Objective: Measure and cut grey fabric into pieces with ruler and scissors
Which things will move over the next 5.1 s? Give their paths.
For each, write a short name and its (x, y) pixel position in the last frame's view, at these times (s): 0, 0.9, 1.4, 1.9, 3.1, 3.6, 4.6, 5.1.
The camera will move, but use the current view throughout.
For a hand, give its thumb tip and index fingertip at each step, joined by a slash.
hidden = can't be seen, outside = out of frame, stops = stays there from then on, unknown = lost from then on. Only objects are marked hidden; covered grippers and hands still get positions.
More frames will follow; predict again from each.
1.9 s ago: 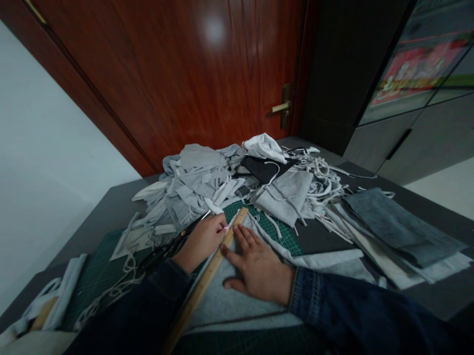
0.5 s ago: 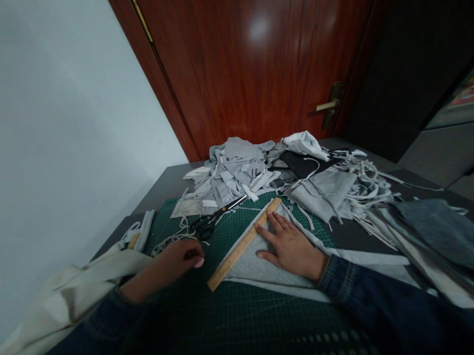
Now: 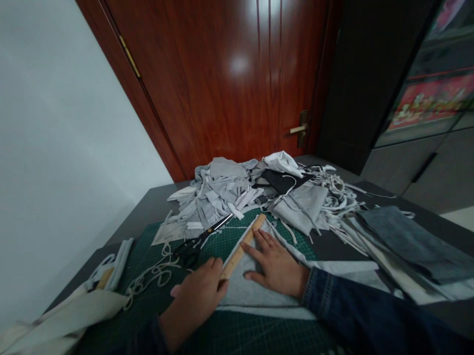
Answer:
wooden ruler: (238, 252) (216, 215) (202, 217) stops
black scissors: (201, 239) (201, 239) (201, 239) (203, 240) (178, 287) (181, 289) (186, 284) (188, 282)
light grey fabric piece: (267, 281) (268, 266) (265, 268) (266, 261) (270, 240) stops
left hand: (221, 283)/(221, 279) (198, 228)/(199, 231) (187, 259)/(193, 249) (185, 264)/(199, 238) (174, 309)/(181, 301) (181, 298)/(181, 305) unknown
right hand: (247, 279)/(242, 243) (247, 293)/(231, 271) (246, 299)/(228, 291) (239, 297)/(214, 296) (241, 261)/(221, 261) (239, 263)/(218, 264) (240, 265)/(218, 266) (239, 269)/(217, 270)

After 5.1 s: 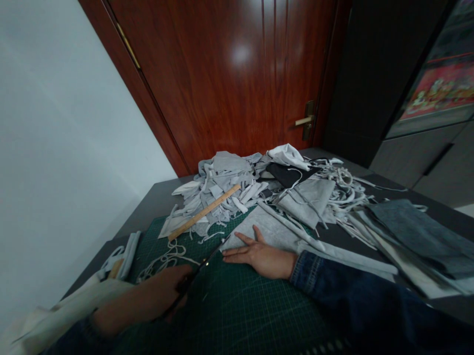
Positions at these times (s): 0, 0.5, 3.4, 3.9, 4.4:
left hand: (188, 292)/(196, 291) (179, 315)/(192, 286) (183, 309)/(186, 291) unknown

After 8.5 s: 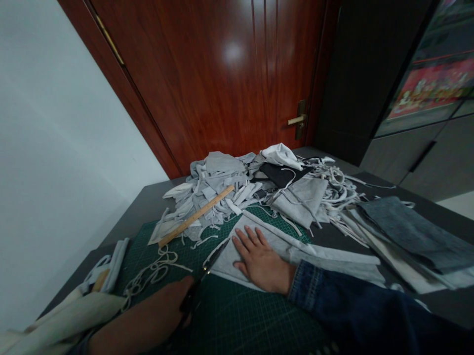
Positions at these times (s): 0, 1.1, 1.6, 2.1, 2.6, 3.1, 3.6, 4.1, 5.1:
black scissors: (199, 280) (206, 270) (204, 273) (211, 264) (208, 268) (205, 274) (205, 274) (209, 268) (213, 262)
left hand: (186, 314)/(196, 302) (200, 293)/(202, 293) (197, 302)/(204, 291) (205, 291)/(210, 283) (201, 290)/(203, 294) (199, 298)/(203, 301) (200, 307)/(204, 298) (205, 296)/(208, 289) (212, 285)/(214, 282)

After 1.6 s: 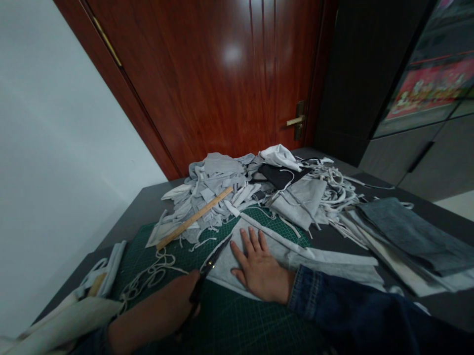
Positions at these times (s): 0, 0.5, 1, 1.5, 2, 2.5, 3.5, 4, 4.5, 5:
black scissors: (203, 276) (210, 267) (206, 271) (203, 277) (204, 277) (207, 271) (211, 265) (215, 261) (207, 274) (207, 274)
light grey fabric piece: (261, 258) (261, 258) (261, 258) (261, 258) (261, 258) (261, 258) (261, 258) (261, 258) (252, 281) (251, 281)
left hand: (195, 306)/(202, 294) (204, 294)/(208, 286) (200, 294)/(202, 298) (197, 302)/(202, 305) (198, 311)/(202, 302) (203, 300)/(206, 292) (210, 289)/(213, 285) (215, 282)/(216, 280) (202, 302)/(206, 300) (205, 298)/(208, 298)

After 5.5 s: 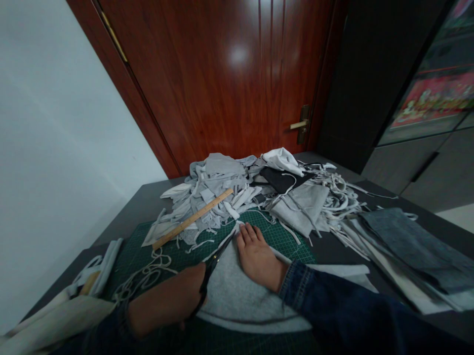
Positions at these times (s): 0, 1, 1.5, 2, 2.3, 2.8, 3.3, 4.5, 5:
black scissors: (210, 268) (211, 269) (214, 262) (217, 258) (215, 261) (219, 254) (220, 252) hidden (218, 243)
left hand: (210, 294)/(212, 288) (213, 295)/(216, 293) (213, 287)/(213, 283) (215, 278)/(218, 277) (214, 284)/(216, 281) (220, 279)/(222, 273) (218, 273)/(222, 272) unknown

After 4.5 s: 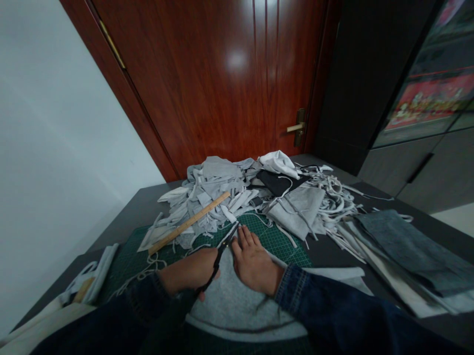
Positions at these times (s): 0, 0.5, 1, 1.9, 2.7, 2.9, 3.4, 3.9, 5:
black scissors: hidden (213, 248) (200, 247) (180, 244) stops
light grey fabric piece: (244, 293) (244, 293) (248, 283) (249, 174) (241, 245) (255, 283) (256, 281) (240, 245) (218, 129)
right hand: (235, 258)/(233, 239) (235, 257)/(232, 240) (251, 233)/(248, 233) (266, 150)/(269, 150) (268, 183)/(264, 173) (277, 261)/(264, 268) (291, 319)/(288, 332) (275, 251)/(262, 233) (263, 76)/(265, 75)

